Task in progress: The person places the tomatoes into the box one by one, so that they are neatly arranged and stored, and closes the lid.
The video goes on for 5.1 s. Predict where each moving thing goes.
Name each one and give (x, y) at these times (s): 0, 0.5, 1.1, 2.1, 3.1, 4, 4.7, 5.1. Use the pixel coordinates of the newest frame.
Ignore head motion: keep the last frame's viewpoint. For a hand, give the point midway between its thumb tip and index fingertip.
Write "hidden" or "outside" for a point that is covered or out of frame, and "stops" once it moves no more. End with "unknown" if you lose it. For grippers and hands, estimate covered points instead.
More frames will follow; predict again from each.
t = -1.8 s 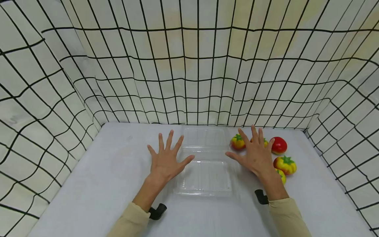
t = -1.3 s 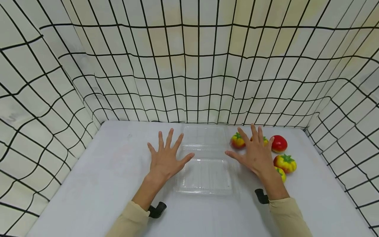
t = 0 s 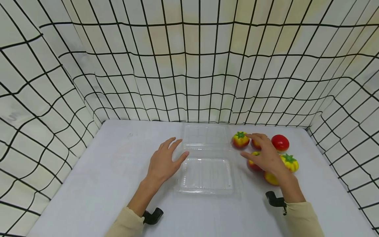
red and yellow tomato: (255, 162) (255, 162) (255, 162) (258, 159) (249, 152) (239, 148) (230, 147) (223, 149)
left hand: (178, 146) (175, 147) (174, 149) (174, 154) (175, 155) stops
right hand: (236, 145) (240, 149) (242, 154) (245, 159) (240, 150) (231, 146) (223, 145) (217, 147)

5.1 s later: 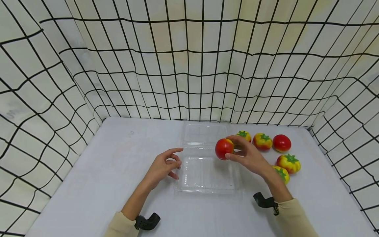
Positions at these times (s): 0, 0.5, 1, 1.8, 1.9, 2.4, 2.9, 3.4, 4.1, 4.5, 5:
red and yellow tomato: (224, 149) (217, 151) (210, 153) (202, 156) (201, 156) (195, 159) (194, 158) stops
right hand: (219, 147) (210, 148) (204, 150) (196, 152) (195, 153) (190, 156) (188, 156) (186, 156) (187, 156) (188, 155) (194, 152)

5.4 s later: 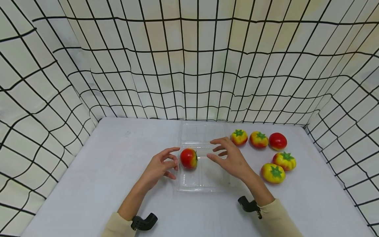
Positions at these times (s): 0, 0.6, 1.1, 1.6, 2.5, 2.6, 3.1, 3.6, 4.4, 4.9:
right hand: (201, 149) (213, 147) (222, 147) (229, 149) (241, 155) (243, 156) (252, 160) (260, 163) (259, 173) (255, 172)

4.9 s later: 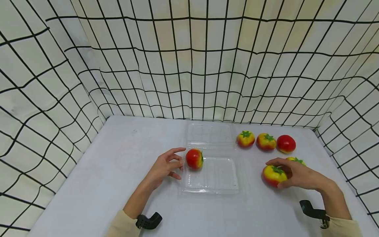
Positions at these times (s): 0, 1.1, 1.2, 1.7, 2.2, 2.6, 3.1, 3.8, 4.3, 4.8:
red and yellow tomato: (275, 175) (265, 161) (264, 160) (263, 158) (259, 154) (254, 153) (244, 154) (239, 155) (234, 155) (228, 157)
right hand: (262, 175) (257, 159) (256, 159) (254, 157) (252, 150) (247, 150) (238, 151) (232, 153) (228, 152) (223, 154)

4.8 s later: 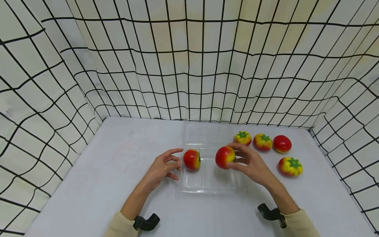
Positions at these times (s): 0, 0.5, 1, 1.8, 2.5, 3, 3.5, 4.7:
red and yellow tomato: (225, 157) (220, 160) (215, 163) (208, 168) (203, 173) (198, 176) (196, 176) (191, 177)
right hand: (220, 155) (214, 157) (210, 160) (203, 165) (197, 169) (193, 173) (190, 173) (185, 174)

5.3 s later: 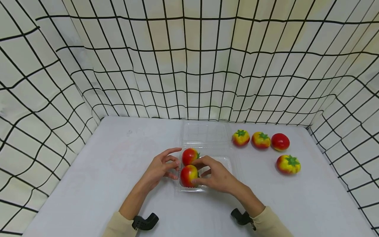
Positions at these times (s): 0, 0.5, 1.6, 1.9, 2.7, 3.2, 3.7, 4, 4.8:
right hand: (185, 173) (195, 162) (219, 143) (223, 141) (231, 136) (233, 137) (232, 138) (233, 139) (235, 141)

